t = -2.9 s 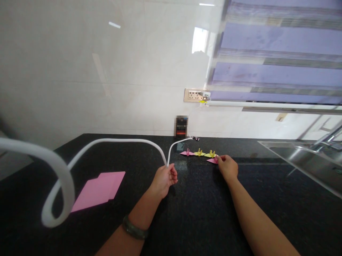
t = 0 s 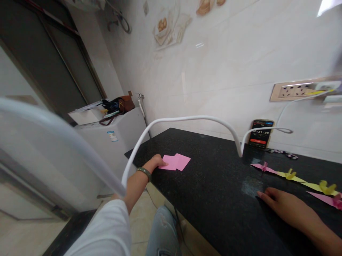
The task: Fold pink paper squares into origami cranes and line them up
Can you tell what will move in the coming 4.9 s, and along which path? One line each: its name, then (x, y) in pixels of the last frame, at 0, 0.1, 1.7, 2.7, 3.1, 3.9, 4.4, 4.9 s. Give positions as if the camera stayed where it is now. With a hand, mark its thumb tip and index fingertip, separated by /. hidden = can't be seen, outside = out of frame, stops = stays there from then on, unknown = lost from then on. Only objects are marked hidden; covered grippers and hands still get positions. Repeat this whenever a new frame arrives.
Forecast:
pink paper square: (168, 162) hidden (170, 165) (169, 160) (171, 161) (244, 200) (239, 241) (239, 232)

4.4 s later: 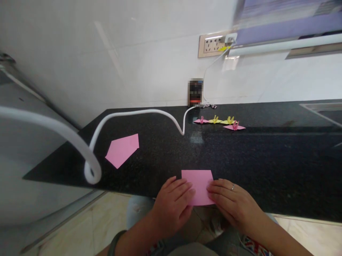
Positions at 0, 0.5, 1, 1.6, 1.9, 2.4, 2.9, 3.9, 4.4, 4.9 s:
pink paper square: (198, 187) (197, 180) (197, 179) (195, 177) (196, 177) (196, 176) (196, 176) (192, 172) (193, 174) (194, 175)
left hand: (191, 205)/(198, 193) (185, 182)/(187, 175) (184, 175)/(184, 170) (188, 181)/(187, 178) (187, 178)/(187, 177) (187, 175)/(186, 175) (187, 175)/(186, 174) (190, 168)/(185, 158) stops
right hand: (217, 204)/(207, 199) (213, 185)/(211, 177) (211, 181)/(212, 174) (208, 178)/(210, 175) (207, 176)/(208, 174) (207, 175)/(208, 175) (208, 170)/(204, 173) (200, 168)/(197, 164) (202, 169)/(193, 163) (201, 169)/(190, 163)

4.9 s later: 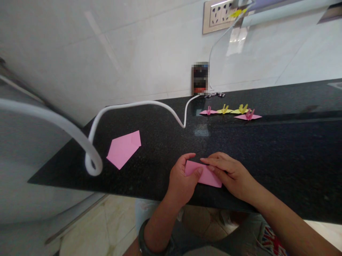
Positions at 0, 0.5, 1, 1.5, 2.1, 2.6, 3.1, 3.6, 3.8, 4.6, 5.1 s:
left hand: (200, 169)/(195, 156) (199, 169)/(194, 156) (196, 166)/(189, 156) (200, 170)/(199, 162) (202, 174)/(202, 164) (204, 174)/(202, 162) (204, 173)/(205, 168) (199, 171)/(199, 165) stops
right hand: (212, 168)/(199, 162) (212, 167)/(205, 160) (214, 165)/(211, 156) (216, 164)/(214, 153) (213, 170)/(205, 164) (213, 172)/(202, 169) (213, 170)/(209, 155) (215, 164)/(218, 173) (216, 163)/(219, 173) (216, 162)/(221, 173) (216, 161)/(219, 170)

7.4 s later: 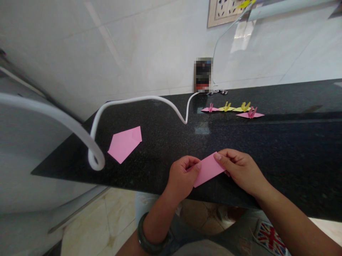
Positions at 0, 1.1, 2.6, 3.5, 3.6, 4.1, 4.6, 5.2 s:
pink paper square: (207, 169) (203, 163) (200, 181) (211, 201) (212, 203) (214, 202) (195, 173) (210, 188)
left hand: (200, 165)/(202, 166) (193, 162)/(193, 161) (205, 171)/(189, 149) (203, 186)/(207, 189) (197, 184)/(203, 187) (204, 173)/(207, 179) (182, 152)/(183, 157) (206, 162)/(203, 169)
right hand: (217, 156)/(216, 164) (200, 164)/(198, 165) (205, 170)/(206, 177) (217, 188)/(213, 197) (217, 188)/(215, 198) (215, 183)/(214, 192) (230, 183)/(234, 191) (215, 176)/(221, 188)

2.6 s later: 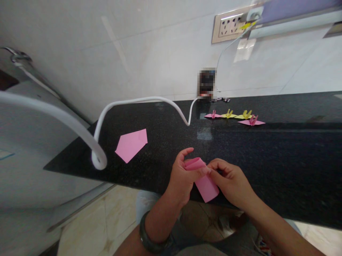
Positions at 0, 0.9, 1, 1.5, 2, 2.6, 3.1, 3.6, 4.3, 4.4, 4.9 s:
pink paper square: (203, 179) (213, 196) (214, 198) (215, 197) (198, 171) (211, 185) (206, 169) (204, 170) (205, 161) stops
left hand: (208, 169)/(193, 150) (206, 182)/(209, 186) (201, 181)/(205, 184) (207, 171)/(210, 177) (187, 152)/(188, 158) (209, 162)/(206, 169) (205, 158)/(212, 158) (201, 156)/(209, 158) (206, 159)/(211, 156) (208, 160)/(212, 157) (208, 161)/(212, 159)
right hand: (208, 169)/(208, 176) (218, 185)/(215, 193) (218, 186)/(216, 194) (216, 181)/(216, 189) (230, 182)/(234, 190) (216, 175)/(221, 186) (218, 171)/(215, 180) (220, 178)/(209, 174) (213, 163)/(214, 169) (214, 162)/(214, 168) (216, 160)/(213, 159)

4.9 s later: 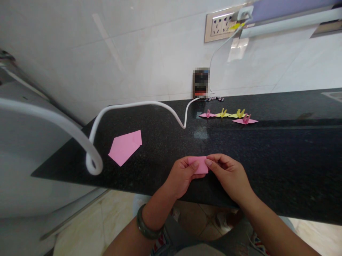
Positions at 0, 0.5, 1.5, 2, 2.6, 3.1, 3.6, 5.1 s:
pink paper square: (199, 165) (199, 166) (199, 167) (203, 175) (196, 171) (198, 171) (205, 176) (201, 176)
left hand: (200, 162)/(205, 161) (201, 163)/(205, 163) (202, 164)/(206, 164) (205, 169)/(205, 172) (196, 164)/(196, 165) (199, 164)/(199, 165) (205, 169)/(206, 171) (202, 169)/(204, 171)
right hand: (209, 161)/(206, 160) (210, 160)/(207, 162) (209, 160)/(208, 164) (208, 164)/(209, 170) (209, 181)/(206, 179) (206, 181)/(208, 185) (210, 166)/(208, 170) (207, 172)/(206, 177)

